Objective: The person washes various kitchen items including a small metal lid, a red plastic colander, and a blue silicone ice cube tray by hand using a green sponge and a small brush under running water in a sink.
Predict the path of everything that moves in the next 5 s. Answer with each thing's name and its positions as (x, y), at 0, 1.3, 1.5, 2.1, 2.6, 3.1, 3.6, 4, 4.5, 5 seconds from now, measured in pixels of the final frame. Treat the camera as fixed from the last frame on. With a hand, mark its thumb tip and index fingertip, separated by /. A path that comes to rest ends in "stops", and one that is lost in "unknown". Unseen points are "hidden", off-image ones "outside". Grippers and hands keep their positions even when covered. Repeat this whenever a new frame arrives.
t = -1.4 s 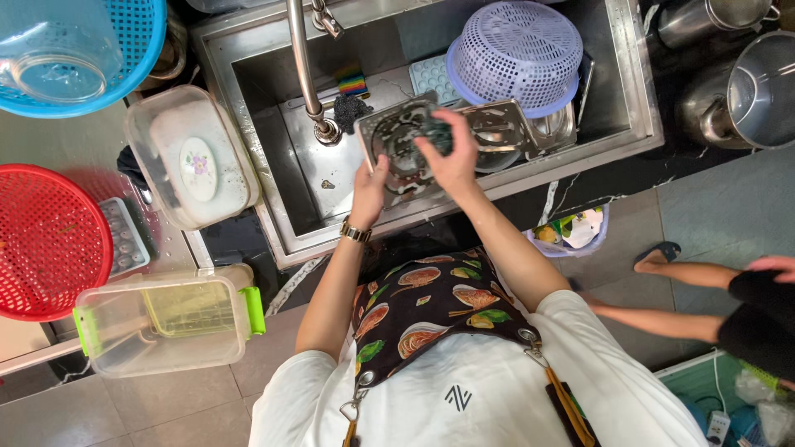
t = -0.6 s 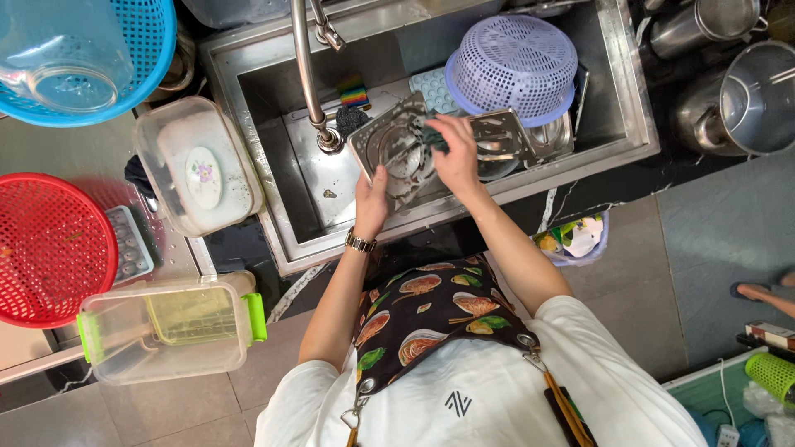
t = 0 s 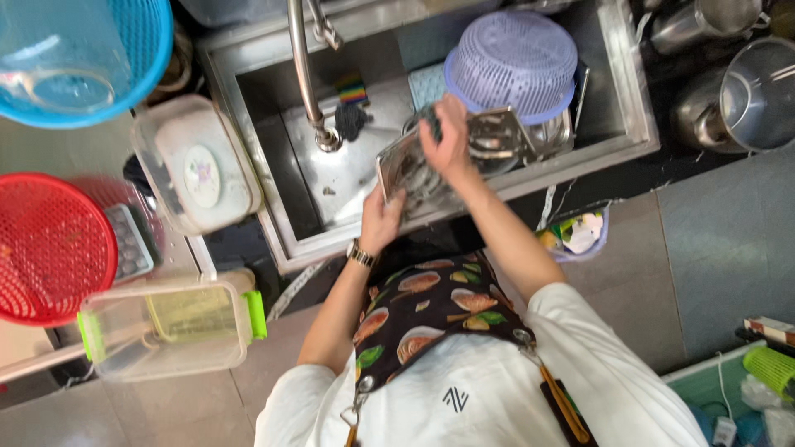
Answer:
square metal lid: (412, 171) (416, 156) (421, 163) (395, 142) (416, 147) (407, 159) (413, 156) (397, 141) (557, 110) (585, 108)
dark green scrubbing cloth: (430, 123) (478, 123) (482, 125) (416, 151) (388, 155) (428, 135) (390, 170) (446, 152) (553, 86) (626, 101)
left hand: (401, 192)/(401, 173) (364, 180)/(395, 165) (370, 173)/(391, 168) (350, 154)/(362, 139) (360, 153)/(384, 137) (357, 159)/(376, 144) (369, 156)/(383, 144) (356, 148)/(363, 135) (547, 120)/(538, 100) (574, 115)/(565, 103)
right hand: (421, 119)/(430, 107) (466, 116)/(460, 128) (461, 121)/(464, 132) (415, 154)/(414, 124) (390, 160)/(388, 144) (421, 137)/(425, 133) (384, 175)/(381, 160) (435, 164)/(440, 148) (562, 91)/(566, 75) (638, 91)/(637, 75)

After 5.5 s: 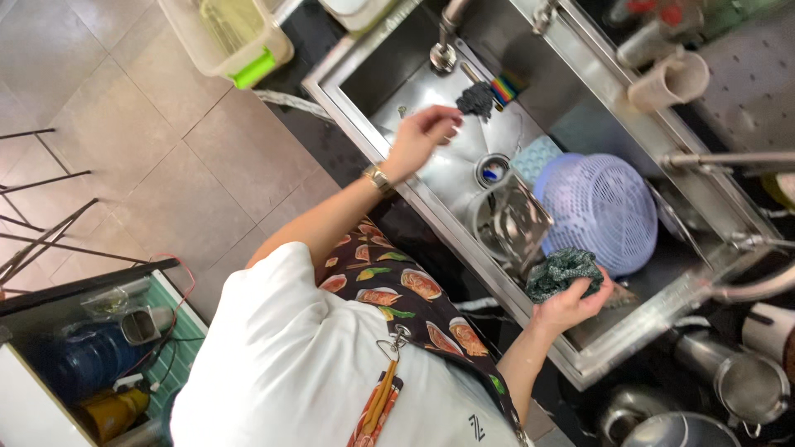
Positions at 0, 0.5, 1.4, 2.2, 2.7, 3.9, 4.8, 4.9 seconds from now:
dark green scrubbing cloth: (563, 273) (464, 164) (488, 126) (556, 132) (457, 125) outside stops
red plastic colander: hidden outside outside (455, 113) (449, 156) (481, 121) (484, 113) (493, 120)
metal faucet lever: (543, 17) (543, 17) hidden (542, 48) (536, 55) (536, 55) hidden hidden
left hand: (452, 123)/(461, 114) outside outside (419, 96)/(419, 87) (434, 122)/(441, 114) (441, 115)/(443, 97) (445, 97)/(453, 74) (452, 100)/(458, 82)
right hand: (587, 273)/(591, 264) (483, 165)/(492, 157) (505, 108)/(511, 103) (521, 97)/(541, 52) (456, 104)/(460, 93) (453, 113)/(470, 91) (452, 148)/(460, 149) (446, 127)/(454, 122)

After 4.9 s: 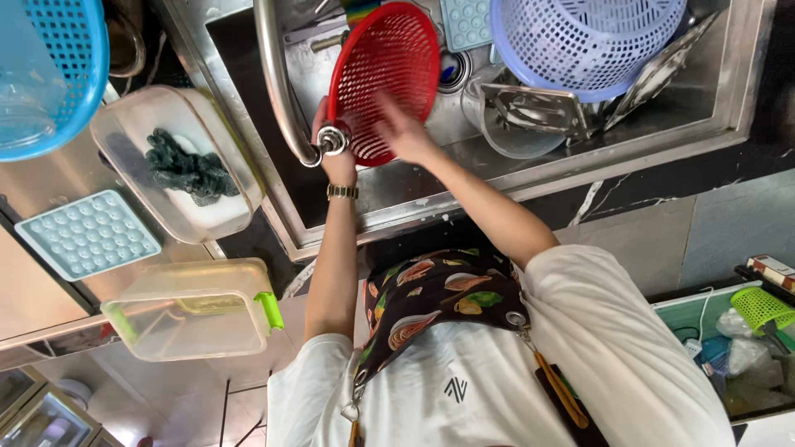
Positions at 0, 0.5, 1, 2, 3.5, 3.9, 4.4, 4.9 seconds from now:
red plastic colander: (385, 82) (372, 70) (360, 71) (350, 75) (358, 90) (337, 86) (343, 85) (357, 103)
left hand: (341, 117)/(323, 98) (346, 115)/(326, 98) (341, 132)/(323, 115) (338, 140)/(321, 122) (315, 127)/(321, 123) (291, 138)/(301, 119) (328, 126)/(315, 120) (357, 126)/(359, 119)
right hand: (366, 133)/(363, 117) (373, 128)/(365, 123) (373, 120)/(366, 118) (352, 155)/(346, 131) (390, 108)/(396, 72) (377, 109)/(381, 63) (350, 137)/(328, 102) (347, 150)/(337, 133)

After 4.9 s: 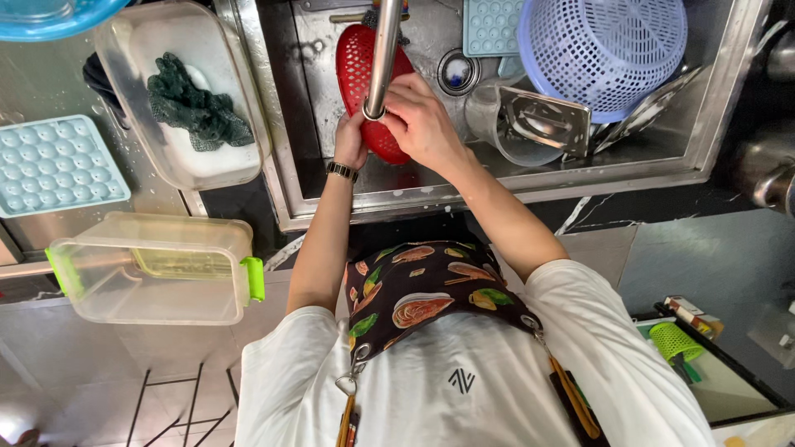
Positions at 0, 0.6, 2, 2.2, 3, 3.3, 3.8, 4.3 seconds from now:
red plastic colander: (373, 84) (370, 99) (383, 90) (371, 105) (359, 104) (342, 80) (354, 85) (378, 90)
left hand: (368, 108)/(371, 101) (361, 99)/(379, 113) (371, 99)/(379, 101) (372, 86)/(373, 87) (358, 82)/(362, 86) (337, 81)/(355, 91) (359, 74)/(351, 71) (337, 76)/(359, 76)
right hand: (373, 121)/(368, 102) (362, 93)/(356, 73) (395, 87)/(384, 81) (366, 86)/(364, 77) (379, 87)/(370, 75) (361, 109)/(350, 87) (360, 105)/(356, 83) (364, 64)/(358, 41)

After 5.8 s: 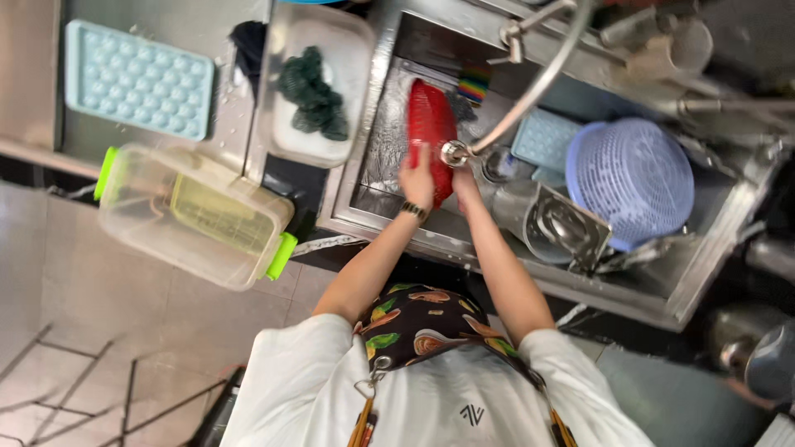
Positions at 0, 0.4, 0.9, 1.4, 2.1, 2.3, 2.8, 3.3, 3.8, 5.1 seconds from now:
dark green scrubbing cloth: (312, 93) (312, 93) (312, 93) (312, 93) (315, 113) (347, 119) (321, 124) (467, 204) (562, 172) (569, 164)
red plastic colander: (430, 137) (420, 147) (435, 117) (427, 134) (407, 157) (407, 155) (420, 130) (449, 171) (529, 200) (507, 210)
left hand: (429, 141)/(427, 149) (433, 143)/(430, 149) (446, 141)/(439, 141) (441, 158)/(436, 153) (416, 174)/(413, 169) (414, 177)/(409, 164) (412, 178)/(407, 160) (439, 169)/(441, 160) (505, 215)/(493, 226) (466, 214)/(469, 214)
right hand: (447, 154)/(456, 149) (458, 130)/(450, 128) (486, 75)/(505, 54) (487, 131)/(493, 122) (329, 123)/(323, 107) (347, 128)/(355, 115) (337, 140)/(325, 109) (461, 208)/(477, 190) (572, 169)/(581, 155) (551, 151)/(553, 169)

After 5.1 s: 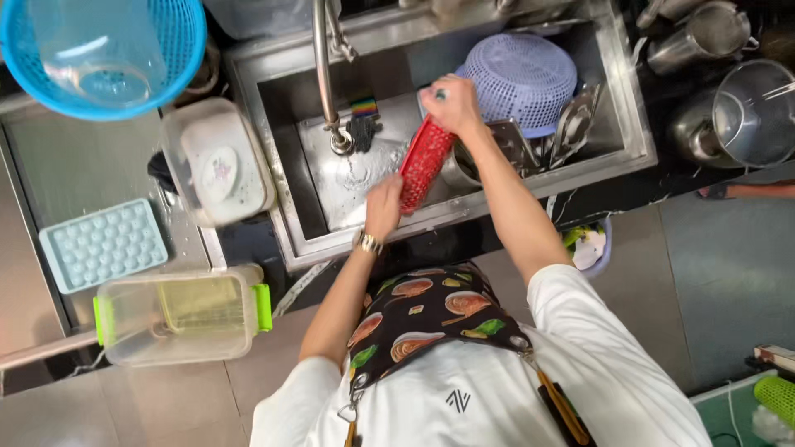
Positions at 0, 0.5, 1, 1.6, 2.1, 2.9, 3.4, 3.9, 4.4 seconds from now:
dark green scrubbing cloth: (439, 96) (428, 104) (375, 157) (427, 98) (411, 120) (384, 157) (433, 131) (415, 134) (416, 142)
red plastic colander: (424, 161) (414, 164) (416, 144) (417, 165) (415, 163) (416, 147) (386, 132) (385, 132) (396, 131)
left hand: (394, 185)/(400, 186) (395, 183)/(396, 199) (379, 177)/(386, 193) (389, 187)/(391, 208) (385, 191)/(386, 209) (380, 178)/(384, 202) (350, 158)/(364, 171) (352, 153)/(370, 169) (395, 159)/(400, 180)
right hand: (417, 96)/(433, 108) (401, 101)/(402, 108) (373, 151)/(377, 142) (403, 100)/(400, 106) (412, 98)/(414, 104) (373, 148)/(384, 154) (422, 126)/(436, 114) (417, 131)/(414, 108) (420, 132)/(423, 122)

